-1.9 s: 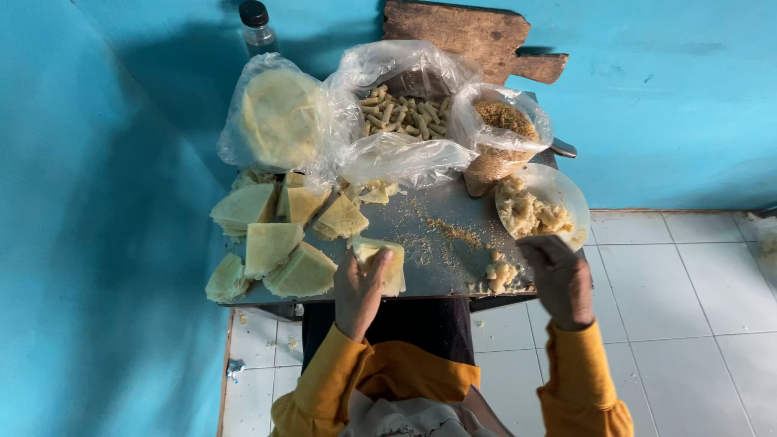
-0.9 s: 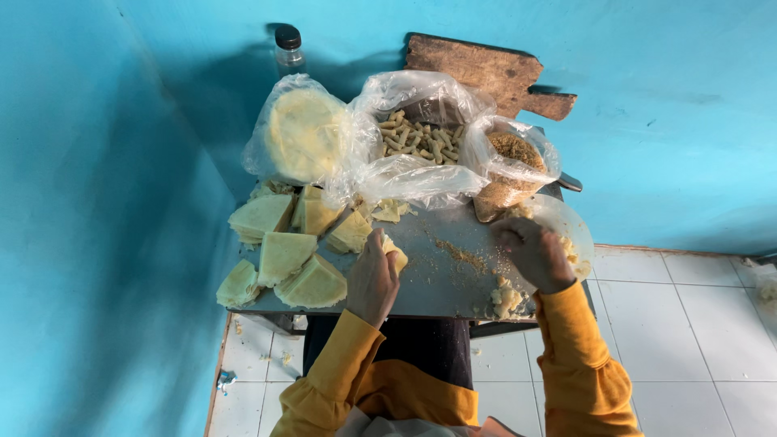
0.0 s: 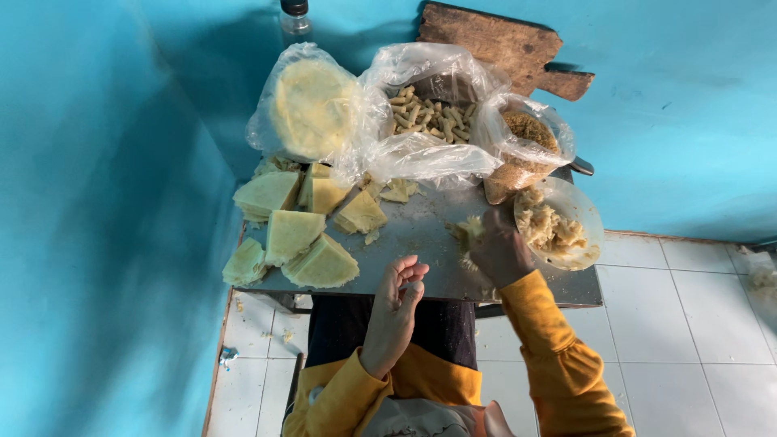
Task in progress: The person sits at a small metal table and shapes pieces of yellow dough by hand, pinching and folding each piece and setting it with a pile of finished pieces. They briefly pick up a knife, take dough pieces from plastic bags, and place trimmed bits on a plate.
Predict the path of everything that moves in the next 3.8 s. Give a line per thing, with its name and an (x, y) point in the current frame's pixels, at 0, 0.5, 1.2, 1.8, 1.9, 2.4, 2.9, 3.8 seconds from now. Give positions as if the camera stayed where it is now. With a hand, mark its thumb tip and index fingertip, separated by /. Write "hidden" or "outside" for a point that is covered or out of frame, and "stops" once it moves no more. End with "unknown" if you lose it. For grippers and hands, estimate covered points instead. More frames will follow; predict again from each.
small stack of yellow dough wedges: (470, 234) (482, 199) (459, 215) (431, 248) (447, 230) (420, 253) (386, 266) (397, 276)
left hand: (417, 283)/(415, 260) (421, 291)/(421, 270) (407, 292)/(410, 275) (404, 285)/(408, 268) (399, 284)/(404, 267) (413, 236)/(413, 229) (371, 260)/(374, 253) (382, 270)/(385, 261)
right hand: (472, 229)/(487, 221) (474, 202)/(483, 186) (446, 207)/(432, 218) (442, 235)/(416, 251) (432, 226)/(426, 245) (450, 227)/(433, 204) (474, 246)/(470, 241) (458, 260)/(435, 239)

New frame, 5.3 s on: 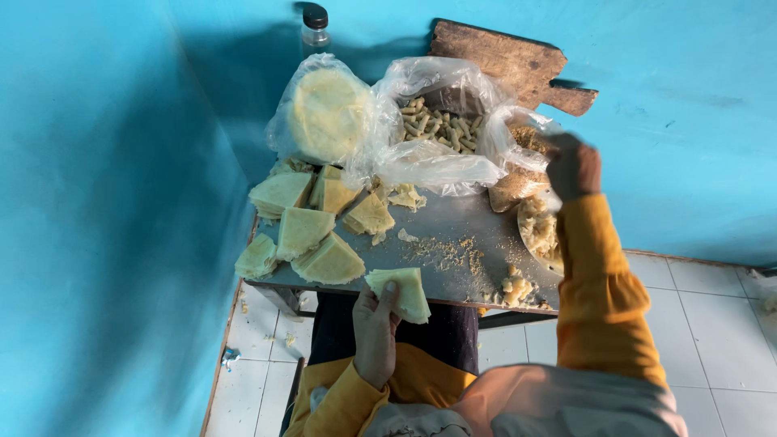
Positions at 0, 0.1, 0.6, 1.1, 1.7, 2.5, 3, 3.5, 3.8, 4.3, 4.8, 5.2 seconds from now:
small stack of yellow dough wedges: (402, 293) (405, 292) (407, 293) (405, 293) (401, 306) (473, 235) (450, 213) (418, 278) (407, 289) (396, 324) (400, 333) (400, 336)
kitchen knife: (585, 179) (585, 179) (585, 179) (585, 179) (585, 179) (585, 179) (585, 179) (585, 179) (585, 179) (585, 179) (599, 167) (698, 164)
left hand: (389, 285)/(393, 274) (390, 283)/(395, 273) (395, 286)/(398, 278) (393, 284)/(397, 277) (390, 298)/(395, 287) (404, 314)/(397, 296) (397, 318)/(397, 305) (394, 278)/(407, 270) (391, 287)/(397, 279) (374, 317)/(379, 304) (382, 323)/(389, 314) (381, 326)/(392, 317)
right hand: (540, 137)/(526, 120) (486, 203)/(475, 188) (488, 257)/(466, 243) (459, 259)/(455, 258) (520, 109)/(522, 109) (466, 226)/(463, 205) (439, 214)/(446, 202) (422, 270)/(411, 255) (426, 271)/(424, 266) (550, 162)/(565, 127) (599, 177)/(604, 156) (697, 203)/(722, 198)

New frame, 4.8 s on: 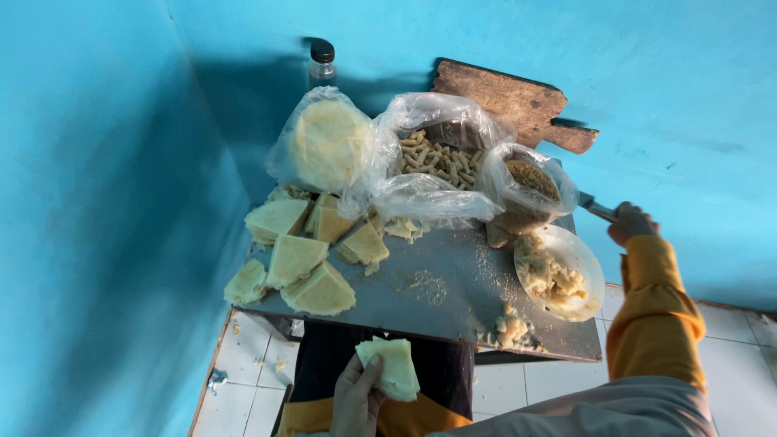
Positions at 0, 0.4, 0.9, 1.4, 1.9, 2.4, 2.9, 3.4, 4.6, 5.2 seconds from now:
small stack of yellow dough wedges: (391, 367) (390, 372) (372, 375) (379, 369) (380, 365) (380, 364) (380, 369) (386, 367) (406, 289) (388, 290)
kitchen knife: (597, 208) (699, 210) (444, 351) (465, 317) (464, 314) (426, 322) (440, 343) (461, 343) (478, 316) (469, 309)
left hand: (373, 355)/(381, 345) (371, 359)/(383, 350) (356, 362)/(368, 353) (364, 358)/(373, 349) (368, 350)/(376, 343) (368, 353)/(376, 344) (369, 353)/(377, 347) (374, 353)/(383, 347) (403, 287)/(397, 262) (484, 359)/(473, 351)
right hand: (598, 217)/(603, 196) (699, 248)/(724, 244) (475, 424)/(472, 379) (488, 382)/(486, 344) (485, 379)/(482, 340) (459, 390)/(454, 348) (483, 408)/(475, 367) (489, 410)/(487, 370) (498, 383)/(500, 347) (460, 394)/(486, 354)

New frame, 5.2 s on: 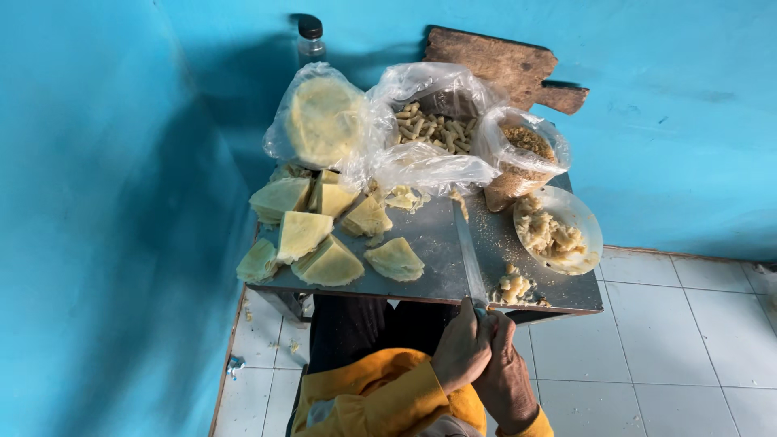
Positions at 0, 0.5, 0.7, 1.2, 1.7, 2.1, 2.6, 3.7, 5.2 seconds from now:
kitchen knife: (474, 273) (478, 263) (479, 264) (475, 274) (469, 282) (442, 287) (459, 226) (585, 164) (583, 157)
left hand: (491, 321)/(480, 314) (479, 287)/(484, 291) (480, 291)/(482, 295) (470, 306)/(465, 312) (461, 315)/(458, 320) (439, 317)/(449, 318) (475, 250)/(481, 244) (379, 336)/(374, 316) (402, 276)/(389, 236)
right hand: (471, 354)/(493, 314) (507, 211)/(521, 163) (489, 199)/(502, 143) (492, 173)/(482, 163) (499, 164)/(494, 168) (541, 99)/(534, 116) (521, 231)/(492, 206) (562, 173)/(565, 147) (411, 260)/(409, 251)

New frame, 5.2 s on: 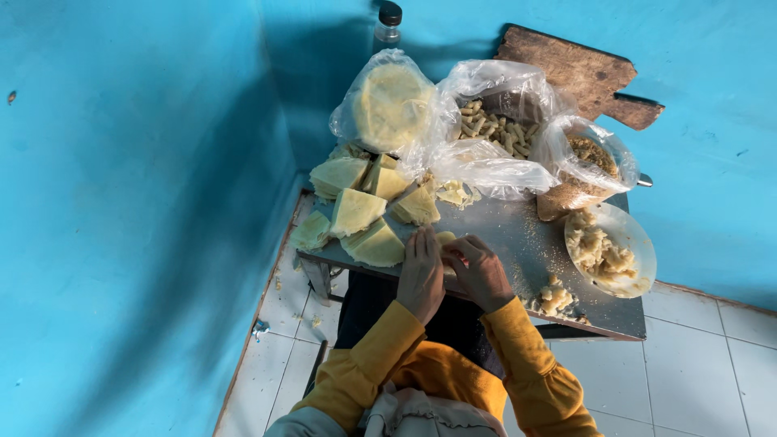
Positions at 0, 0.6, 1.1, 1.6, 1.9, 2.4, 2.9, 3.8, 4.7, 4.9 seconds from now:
small stack of yellow dough wedges: (444, 246) (461, 251) (405, 205) (410, 206) (410, 206) (410, 206) (406, 204) (437, 235) (447, 240) (446, 240)
wide stack of yellow dough wedges: (375, 245) (375, 245) (375, 245) (375, 245) (375, 245) (375, 245) (375, 245) (387, 242) (373, 156) (375, 160)
left hand: (435, 270)/(429, 228) (446, 271)/(453, 235) (402, 267)/(382, 238) (391, 267)/(380, 240) (388, 267)/(378, 241) (389, 273)/(368, 238) (389, 269)/(375, 248) (398, 258)/(364, 248) (371, 148)/(341, 141) (374, 149)/(346, 136)
right hand: (447, 256)/(446, 246) (449, 256)/(452, 217) (400, 195)/(404, 178) (410, 237)/(408, 227) (392, 256)/(390, 235) (387, 257)/(390, 239) (411, 206)/(417, 186) (441, 233)/(443, 218) (451, 231)/(456, 220) (450, 233)/(456, 221)

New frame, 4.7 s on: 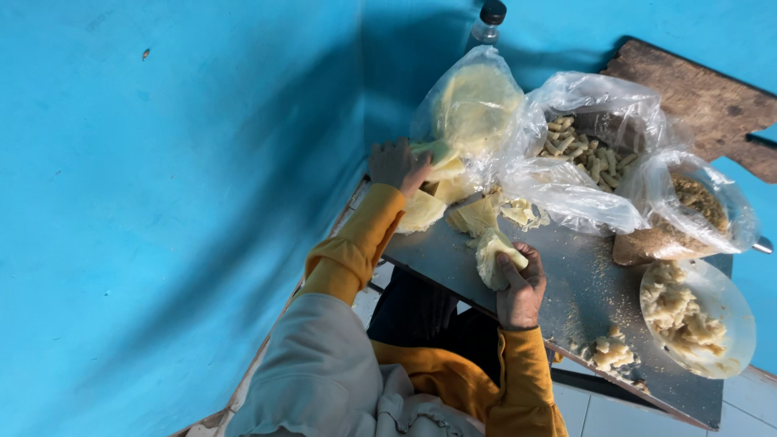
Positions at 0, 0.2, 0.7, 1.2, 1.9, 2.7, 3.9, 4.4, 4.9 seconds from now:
small stack of yellow dough wedges: (497, 259) (495, 258) (497, 258) (493, 258) (568, 256) (493, 284) (436, 247) stops
narrow stack of yellow dough wedges: hidden hidden (375, 218) (380, 182) (432, 158) stops
single thin dough wedge: hidden hidden hidden hidden hidden hidden (511, 285) (508, 299) (503, 301)
left hand: (438, 148)/(410, 136) (441, 150)/(416, 131) (378, 199)/(364, 192) (369, 174)/(365, 173) (423, 155)/(423, 134) (479, 274)/(490, 285) (478, 303)/(491, 285) (483, 314)/(489, 304) (483, 327)/(488, 307)
right hand: (503, 251)/(512, 240) (502, 253)/(512, 241) (504, 256)/(513, 245) (498, 259)/(507, 247) (554, 260)/(561, 248) (507, 293)/(526, 270) (517, 306)/(509, 293) (620, 430)/(605, 387) (627, 423)/(597, 377)

